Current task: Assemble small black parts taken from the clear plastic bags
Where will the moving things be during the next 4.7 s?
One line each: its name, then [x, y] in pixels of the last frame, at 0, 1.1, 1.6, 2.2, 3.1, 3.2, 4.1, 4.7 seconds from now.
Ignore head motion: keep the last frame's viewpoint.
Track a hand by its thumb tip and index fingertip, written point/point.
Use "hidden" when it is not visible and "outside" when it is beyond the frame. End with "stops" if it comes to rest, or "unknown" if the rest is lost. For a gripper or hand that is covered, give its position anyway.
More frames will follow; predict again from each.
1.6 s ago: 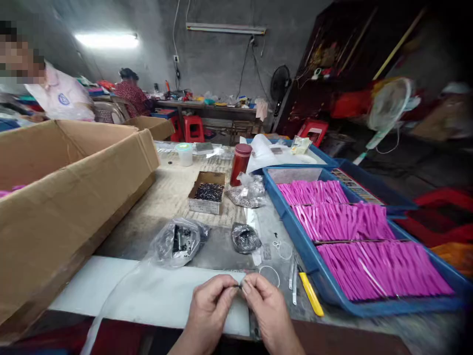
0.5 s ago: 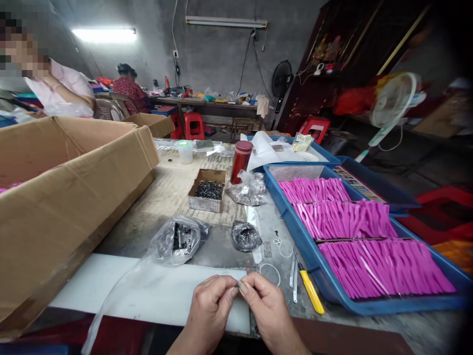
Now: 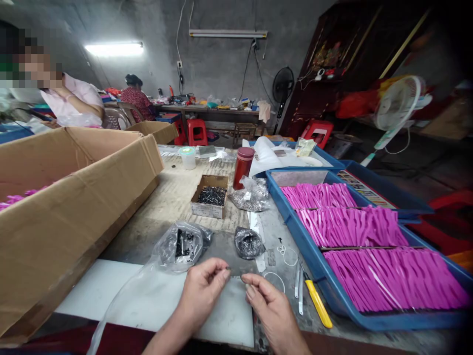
left hand: [228, 270]/[229, 276] [188, 251]/[192, 255] [190, 246]/[192, 253] [186, 248]/[191, 252] [232, 294]/[239, 299] [234, 294]/[240, 295] [235, 289]/[234, 297] [234, 291]/[232, 299]
right hand: [247, 287]/[240, 280] [249, 294]/[243, 293] [249, 296]/[242, 299] [247, 298]/[241, 298] [234, 288]/[239, 304] [236, 287]/[238, 301] [251, 243]/[246, 247] [249, 244]/[245, 249]

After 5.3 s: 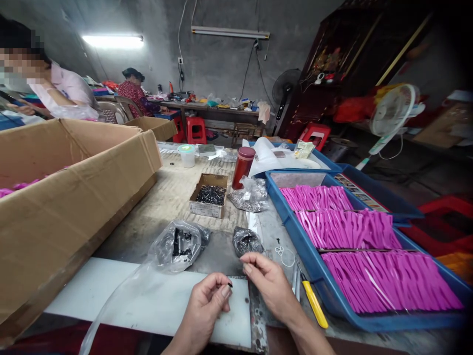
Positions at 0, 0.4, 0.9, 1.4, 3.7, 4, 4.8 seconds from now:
large clear plastic bag of black parts: [180, 246] [180, 246] [180, 246] [180, 246] [180, 246] [179, 239] [195, 244]
tiny dark metal insert: [242, 262] [235, 284] [235, 287] [236, 289] hidden hidden hidden
left hand: [233, 285]/[232, 289] [235, 287]/[232, 292] [235, 290]/[234, 295] [235, 292]/[234, 298] [186, 248]/[192, 252] [189, 246]/[192, 247] [195, 249]/[200, 256]
right hand: [245, 265]/[240, 263] [237, 287]/[238, 285] [238, 290]/[239, 286] [236, 293]/[239, 287] [247, 274]/[245, 272] [246, 277]/[244, 276] [261, 254]/[257, 252]

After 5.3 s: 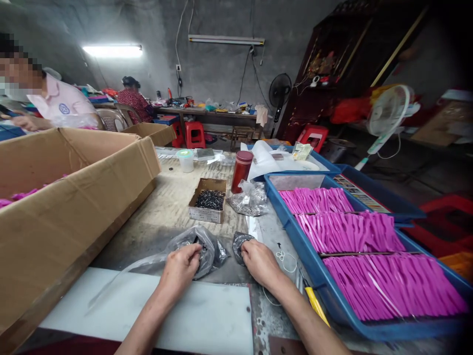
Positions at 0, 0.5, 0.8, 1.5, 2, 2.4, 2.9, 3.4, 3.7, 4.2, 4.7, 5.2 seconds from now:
small black part: hidden hidden [202, 251] [216, 271] [229, 280] [234, 283] [235, 288] [235, 289] [236, 288] [237, 290] [237, 293] [237, 295]
tiny dark metal insert: hidden hidden hidden [245, 250] [235, 282] [237, 284] [237, 287] [239, 290] [239, 289] [240, 290] hidden hidden
left hand: [196, 255]/[205, 253] [196, 254]/[201, 250] [201, 258]/[201, 254] [219, 272]/[218, 270] [231, 281]/[230, 285] [237, 284]/[236, 288] [237, 291]/[239, 300] [239, 294]/[239, 298] [238, 291]/[238, 295] [239, 295]/[240, 299] [236, 295]/[240, 302] [236, 297]/[241, 304]
right hand: [246, 250]/[241, 255] [248, 251]/[243, 254] [248, 249]/[243, 254] [248, 252]/[243, 256] [236, 279]/[238, 284] [239, 279]/[239, 288] [238, 284]/[239, 292] [240, 286]/[240, 296] [242, 285]/[241, 296] [242, 286]/[242, 300] [241, 290]/[243, 302] [241, 292]/[244, 303]

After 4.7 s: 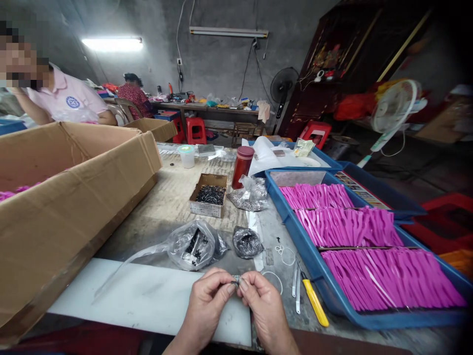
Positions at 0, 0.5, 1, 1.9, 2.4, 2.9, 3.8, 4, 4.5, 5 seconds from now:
small black part: [236, 283] [236, 284] [237, 286] [238, 288] [237, 288] [235, 286] [208, 187] hidden hidden hidden
left hand: [235, 285]/[239, 291] [234, 286]/[240, 293] [233, 286]/[241, 293] [234, 288]/[241, 296] [235, 289]/[242, 297] [233, 287]/[239, 295] [208, 188]/[209, 191] [202, 213]/[204, 218] [196, 253]/[200, 256] [198, 248]/[202, 254]
right hand: [240, 280]/[241, 292] [240, 282]/[243, 293] [241, 283]/[244, 295] [241, 285]/[244, 295] [240, 286]/[244, 298] [237, 283]/[240, 296] [246, 281]/[241, 278] [247, 281]/[242, 279] [246, 285]/[240, 283] [246, 287]/[240, 285]

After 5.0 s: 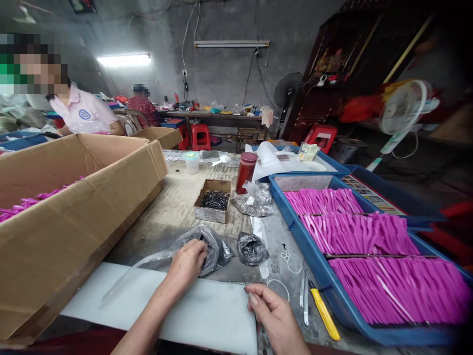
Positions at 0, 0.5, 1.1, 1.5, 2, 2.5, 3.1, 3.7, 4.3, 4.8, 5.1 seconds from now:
small black part: hidden hidden [222, 269] [237, 288] [244, 290] [238, 287] [240, 291] [239, 292] [239, 293] [238, 292] [236, 287]
left hand: [203, 253]/[207, 259] [205, 251]/[209, 257] [221, 273]/[222, 267] [239, 292]/[239, 291] [244, 294]/[247, 292] [238, 291]/[240, 296] [240, 295]/[242, 301] [240, 296]/[240, 302] [240, 295]/[241, 301] [240, 295]/[240, 300] [238, 292]/[237, 295]
right hand: [252, 294]/[245, 292] [249, 296]/[243, 294] [245, 297]/[239, 295] [241, 298]/[236, 302] [244, 289]/[244, 302] [257, 251]/[252, 253] [249, 251]/[245, 253] [253, 248]/[249, 253] [250, 249]/[246, 252] [255, 248]/[250, 254] [253, 269]/[248, 270]

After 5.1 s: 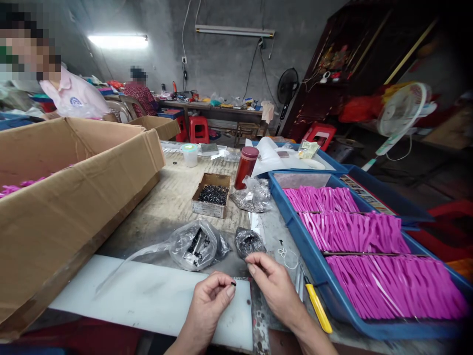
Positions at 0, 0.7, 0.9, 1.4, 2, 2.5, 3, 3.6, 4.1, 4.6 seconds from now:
small black part: [234, 283] [237, 288] [237, 289] [239, 292] [239, 295] [240, 296] [239, 294] [242, 294] [220, 233] hidden
tiny dark metal insert: [246, 261] [241, 285] [240, 287] [242, 290] hidden hidden hidden hidden hidden hidden
left hand: [236, 287]/[234, 290] [238, 291]/[238, 298] [238, 292]/[239, 298] [240, 296]/[242, 303] [242, 298]/[247, 311] [242, 298]/[248, 312] [242, 298]/[246, 309] [243, 295]/[245, 304] [221, 236]/[219, 237] [211, 203]/[212, 200]
right hand: [251, 265]/[246, 265] [242, 289]/[244, 288] [243, 290]/[245, 290] [242, 293]/[245, 290] [245, 296]/[247, 285] [245, 296]/[247, 286] [243, 291]/[247, 281] [244, 288]/[245, 277] [254, 274]/[252, 271] [259, 275]/[259, 272]

